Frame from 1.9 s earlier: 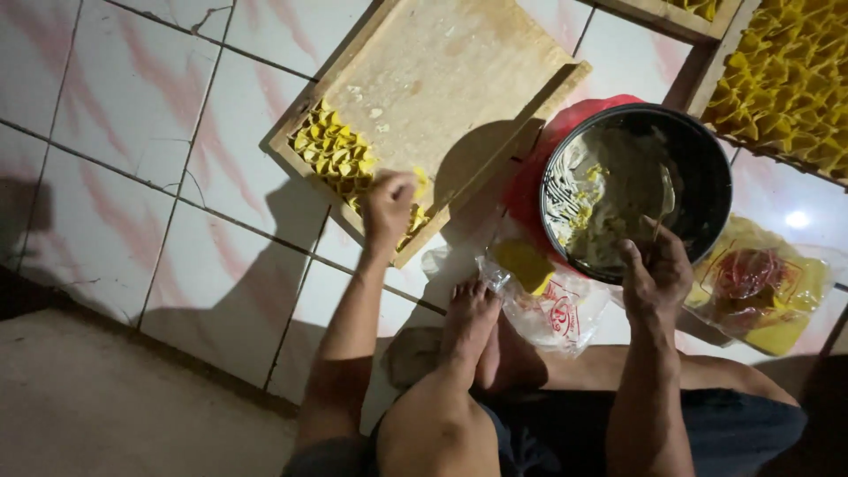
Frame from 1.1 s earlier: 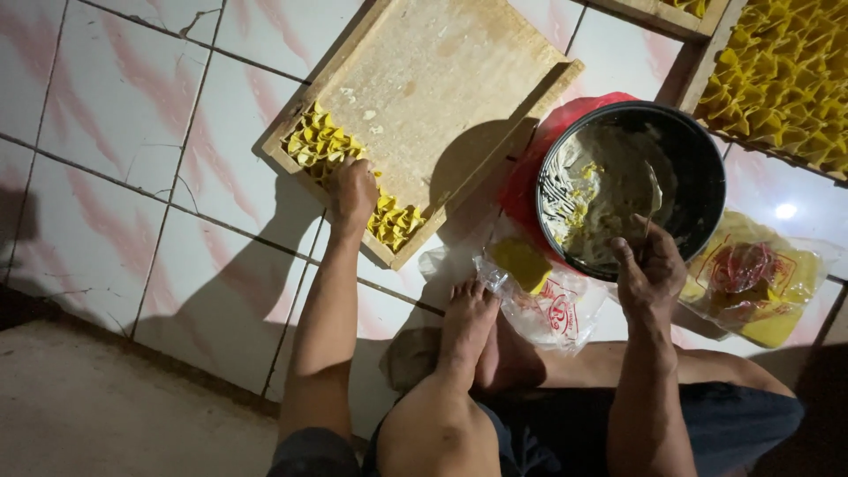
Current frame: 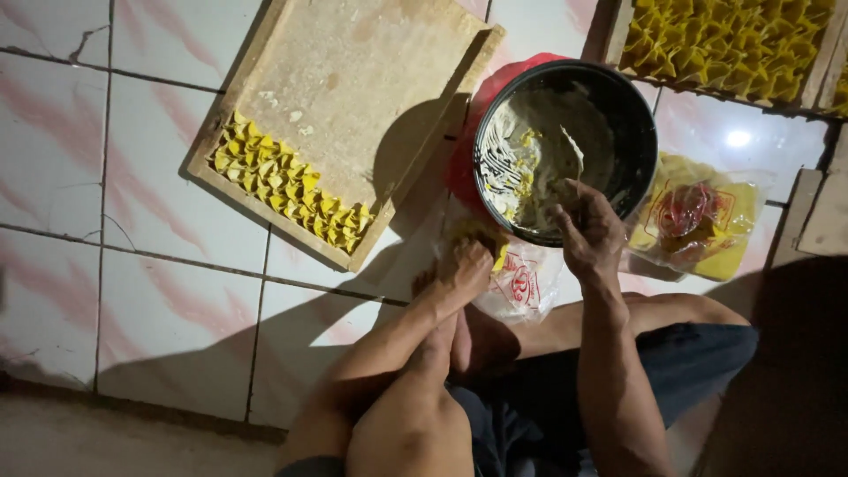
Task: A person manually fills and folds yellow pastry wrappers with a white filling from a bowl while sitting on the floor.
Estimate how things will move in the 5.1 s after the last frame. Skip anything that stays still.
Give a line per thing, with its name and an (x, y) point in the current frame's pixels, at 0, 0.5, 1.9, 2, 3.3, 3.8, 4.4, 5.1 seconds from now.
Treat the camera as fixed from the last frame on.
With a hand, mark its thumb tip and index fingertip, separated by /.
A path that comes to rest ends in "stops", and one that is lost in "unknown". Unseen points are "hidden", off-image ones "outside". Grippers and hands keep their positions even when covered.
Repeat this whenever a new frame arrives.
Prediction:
metal fork: (576, 170) (580, 172) (535, 152) (532, 160) (538, 208) (542, 185) (537, 178) (514, 213)
yellow pastry wrapper: (488, 244) (492, 251) (477, 219) (475, 218) (508, 187) (461, 168) (454, 178) (494, 194)
left hand: (482, 255)/(478, 250) (483, 255)/(487, 245) (474, 204)/(477, 204) (468, 207)/(473, 205) (468, 170)/(486, 169) (432, 153)/(445, 153) (429, 160)/(438, 163) (455, 176)/(471, 171)
right hand: (559, 208)/(574, 181) (560, 209)/(573, 185) (527, 185)/(526, 177) (530, 193)/(532, 186) (552, 248)/(552, 235) (584, 224)/(575, 210) (562, 192)/(569, 185) (539, 253)/(533, 227)

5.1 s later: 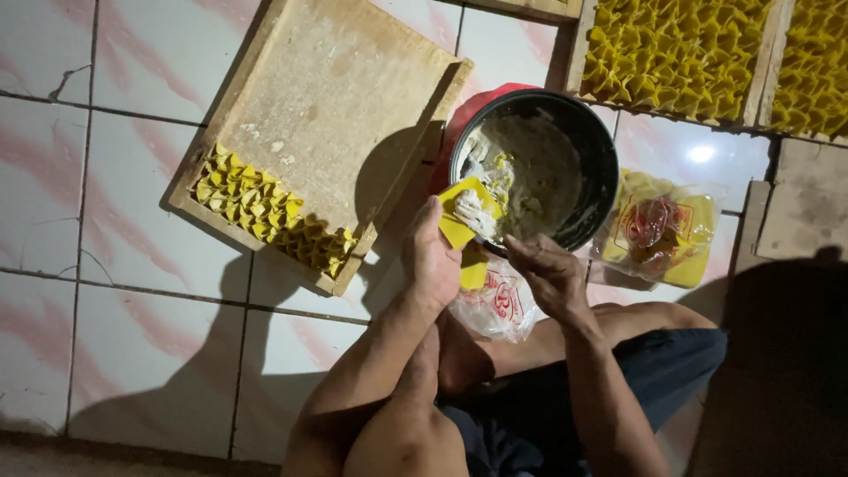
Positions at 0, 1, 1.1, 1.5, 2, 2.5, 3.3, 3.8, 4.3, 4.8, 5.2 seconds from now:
metal fork: (489, 229) (600, 212) (603, 209) (585, 229) (599, 235) (593, 223) (573, 219) (563, 225) (571, 193) (563, 188) (562, 190)
yellow pastry wrapper: (468, 212) (513, 245) (518, 241) (524, 248) (520, 258) (517, 261) (505, 264) (508, 264) (424, 238) (305, 190) (314, 207)
left hand: (431, 196)/(446, 191) (512, 243)/(519, 239) (514, 276)/(507, 238) (513, 253)/(514, 252) (514, 259)/(515, 258) (515, 262)/(517, 255) (498, 270)/(501, 257) (494, 272)/(509, 267) (415, 242)/(421, 238) (304, 198)/(304, 191) (312, 212)/(313, 206)
right hand: (514, 267)/(507, 242) (545, 239)/(553, 229) (550, 238)/(560, 216) (538, 252)/(541, 240) (529, 260)/(549, 237) (531, 262)/(553, 233) (519, 261)/(545, 226) (516, 262)/(542, 221) (543, 228)/(561, 202) (535, 225)/(553, 201) (536, 226)/(552, 202)

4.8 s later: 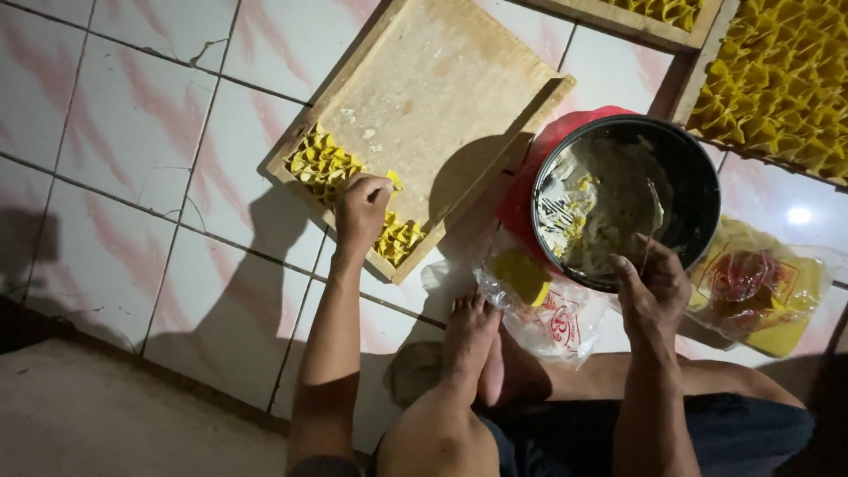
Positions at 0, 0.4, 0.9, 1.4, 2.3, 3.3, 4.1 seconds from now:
metal fork: (655, 223) (653, 224) (654, 227) (655, 224) (642, 222) (594, 208) (603, 237)
yellow pastry wrapper: (391, 182) (389, 199) hidden hidden hidden hidden hidden
yellow pastry wrapper: (522, 276) (522, 276) (522, 276) (522, 276) (530, 278) (516, 263) (542, 221)
left hand: (388, 189)/(390, 183) (387, 203)/(388, 198) (399, 198)/(392, 190) (517, 287)/(514, 285) (509, 260)/(528, 262) (510, 251)/(512, 260) (528, 202)/(545, 209)
right hand: (615, 256)/(640, 234) (616, 256)/(638, 235) (619, 258)/(643, 236) (621, 257)/(643, 236) (641, 259)/(636, 236) (595, 222)/(601, 225) (633, 286)/(622, 262)

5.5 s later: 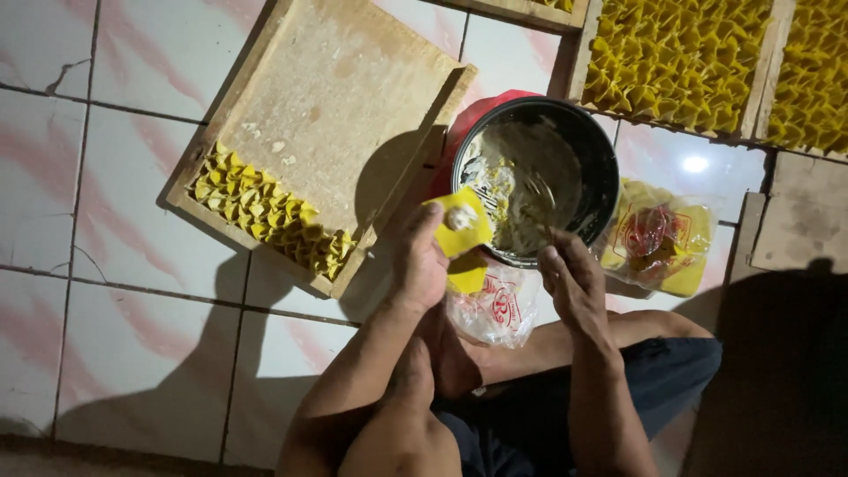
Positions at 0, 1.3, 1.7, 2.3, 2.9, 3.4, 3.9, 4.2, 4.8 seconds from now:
metal fork: (541, 212) (481, 243) (576, 236) (595, 239) (589, 241) (585, 238) (578, 239) (560, 229) (565, 215)
yellow pastry wrapper: (460, 221) (454, 222) (473, 237) (515, 251) (509, 263) (507, 268) (496, 273) (489, 272) (462, 259)
left hand: (437, 198)/(452, 203) (424, 202)/(438, 202) (451, 216)/(458, 218) (511, 266)/(506, 255) (502, 266)/(505, 260) (501, 268)/(501, 265) (488, 276)/(493, 269) (478, 273)/(486, 253) (448, 264)/(459, 256)
right hand: (551, 249)/(538, 236) (510, 279)/(507, 257) (512, 263)/(524, 243) (529, 261)/(540, 242) (517, 264)/(533, 247) (509, 266)/(522, 256) (508, 273)/(537, 231) (500, 271)/(527, 228) (520, 252)/(543, 216)

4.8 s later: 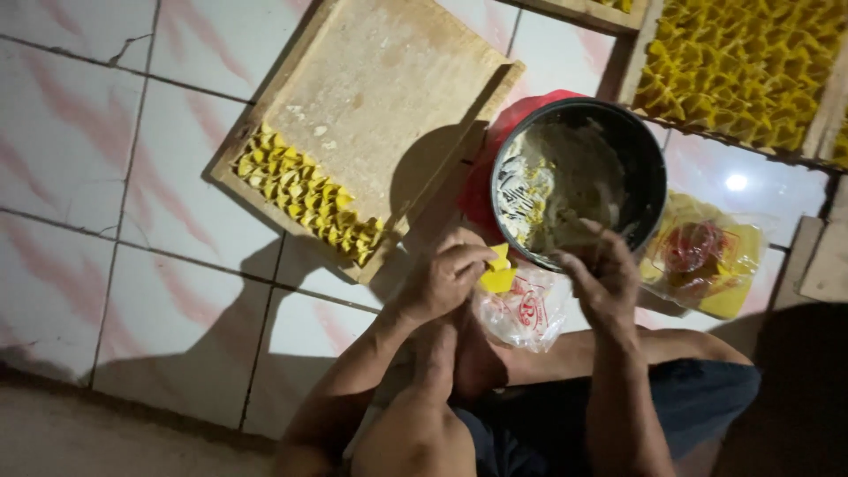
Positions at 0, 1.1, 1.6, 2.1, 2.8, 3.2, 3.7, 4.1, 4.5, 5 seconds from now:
metal fork: (607, 223) (606, 205) (606, 206) (607, 206) (607, 208) (607, 207) (576, 228) (565, 217) (567, 207) (527, 239)
yellow pastry wrapper: (497, 258) (368, 199) (356, 206) hidden hidden hidden hidden hidden hidden hidden
yellow pastry wrapper: hidden (487, 264) (487, 264) (487, 264) (487, 264) (485, 262) (487, 265) (480, 257) (470, 231) (503, 223)
left hand: (482, 262)/(494, 255) (363, 204)/(368, 197) (352, 208)/(355, 205) (400, 227)/(406, 218) (505, 280)/(489, 285) (497, 286)/(487, 288) (464, 249)/(482, 250) (464, 250)/(467, 250) (446, 217)/(450, 222) (478, 202)/(488, 204)
right hand: (556, 256)/(583, 222) (592, 241)/(591, 223) (593, 241)/(592, 223) (593, 238)/(591, 222) (594, 241)/(594, 222) (595, 240)/(591, 221) (586, 248)/(595, 249) (580, 231)/(581, 236) (580, 232)/(574, 235) (542, 278)/(544, 256)

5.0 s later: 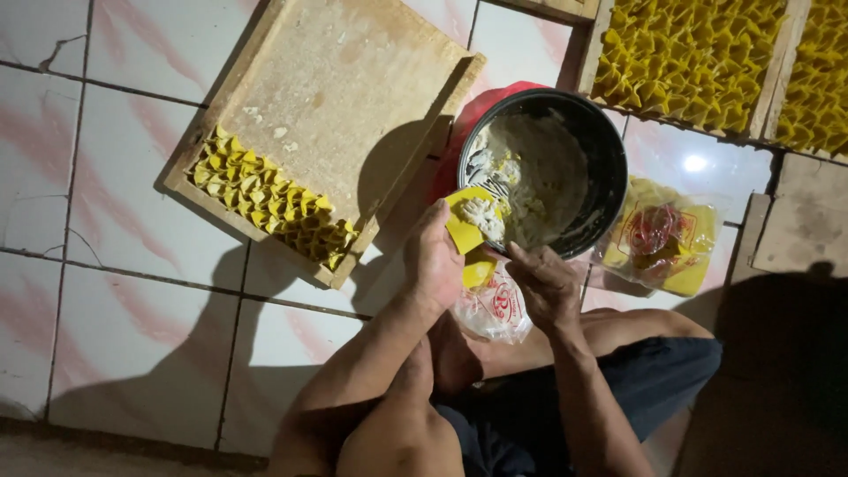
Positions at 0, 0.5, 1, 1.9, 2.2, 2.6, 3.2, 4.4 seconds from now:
metal fork: (496, 232) (510, 234) (490, 244) (522, 211) (516, 206) (514, 215) (530, 244) (555, 232)
yellow pastry wrapper: (469, 217) (458, 212) (464, 222) (450, 223) (449, 224) (444, 216) (452, 225) (507, 261)
left hand: (443, 197)/(454, 199) (434, 195)/(449, 204) (433, 206)/(445, 212) (427, 198)/(429, 207) (429, 198)/(427, 205) (417, 191)/(429, 195) (427, 200)/(438, 203) (502, 264)/(498, 260)
right hand: (512, 269)/(512, 248) (535, 281)/(528, 253) (522, 278)/(514, 262) (547, 236)/(551, 242) (529, 228)/(537, 226) (547, 243)/(538, 241) (536, 272)/(541, 256) (518, 266)/(532, 259)

